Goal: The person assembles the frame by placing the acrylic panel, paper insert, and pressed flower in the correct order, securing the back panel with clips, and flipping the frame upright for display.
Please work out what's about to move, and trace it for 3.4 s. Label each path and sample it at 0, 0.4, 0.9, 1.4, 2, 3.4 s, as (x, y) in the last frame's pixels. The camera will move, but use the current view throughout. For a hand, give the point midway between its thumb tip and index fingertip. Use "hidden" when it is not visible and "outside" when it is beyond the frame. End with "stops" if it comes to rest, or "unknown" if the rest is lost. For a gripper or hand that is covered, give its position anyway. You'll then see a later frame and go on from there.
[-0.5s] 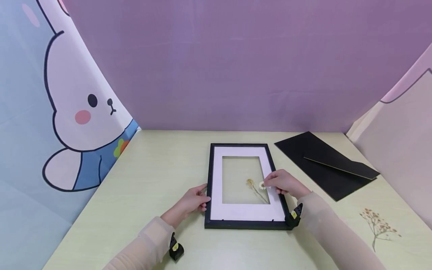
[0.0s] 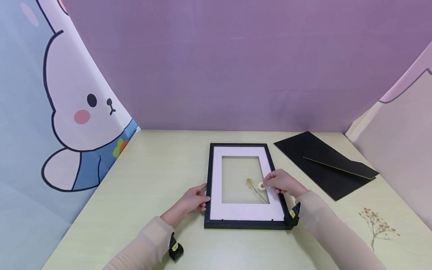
right hand: (262, 185) (261, 186) (260, 186) (262, 184) (275, 179) (325, 185)

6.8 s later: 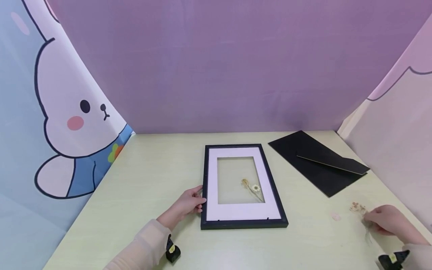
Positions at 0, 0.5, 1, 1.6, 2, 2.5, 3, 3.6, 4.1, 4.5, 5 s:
dried sprig with tiny orange blossoms: hidden hidden hidden (322, 176) (306, 166) (290, 158) (270, 159) (251, 163) (240, 168) (232, 170) (227, 177)

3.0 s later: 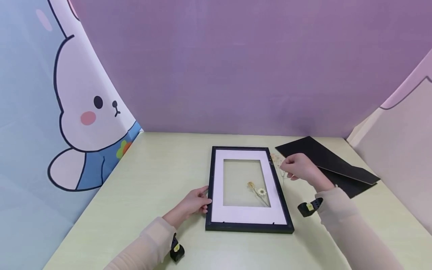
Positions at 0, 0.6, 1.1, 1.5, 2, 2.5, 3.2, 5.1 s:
dried sprig with tiny orange blossoms: (277, 163) (259, 165) (247, 170) (239, 172) (234, 179) (233, 180) (233, 178) (234, 176)
right hand: (283, 170) (265, 172) (252, 175) (245, 179) (240, 184) (239, 183) (239, 181) (236, 180)

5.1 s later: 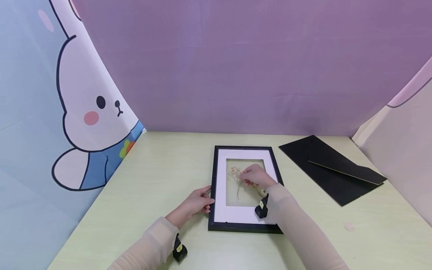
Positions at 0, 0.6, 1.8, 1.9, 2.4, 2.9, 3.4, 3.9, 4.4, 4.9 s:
right hand: (239, 179) (239, 176) (241, 175) (241, 175) (243, 173) (242, 173) (242, 173) (251, 170) (263, 171) (279, 175)

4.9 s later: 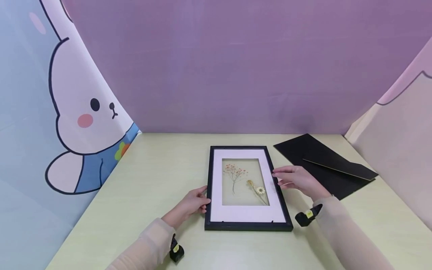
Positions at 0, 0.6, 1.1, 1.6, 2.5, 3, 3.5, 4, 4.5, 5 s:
right hand: (274, 173) (288, 179) (301, 184) (314, 189) (337, 211) (343, 219) (343, 223) (343, 221) (342, 220) (340, 218)

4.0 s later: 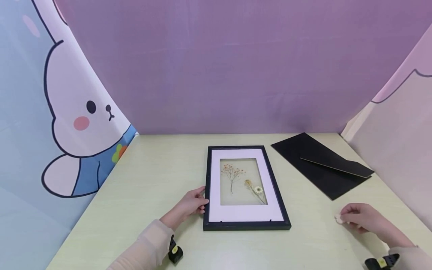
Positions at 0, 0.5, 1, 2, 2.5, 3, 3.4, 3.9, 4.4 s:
small pale pink pressed petal: (339, 219) (338, 219) (336, 217) (323, 200) (312, 191) (303, 185) (295, 182) (285, 181) (273, 182)
right hand: (340, 218) (339, 217) (338, 216) (323, 199) (312, 189) (302, 183) (294, 180) (284, 178) (274, 180)

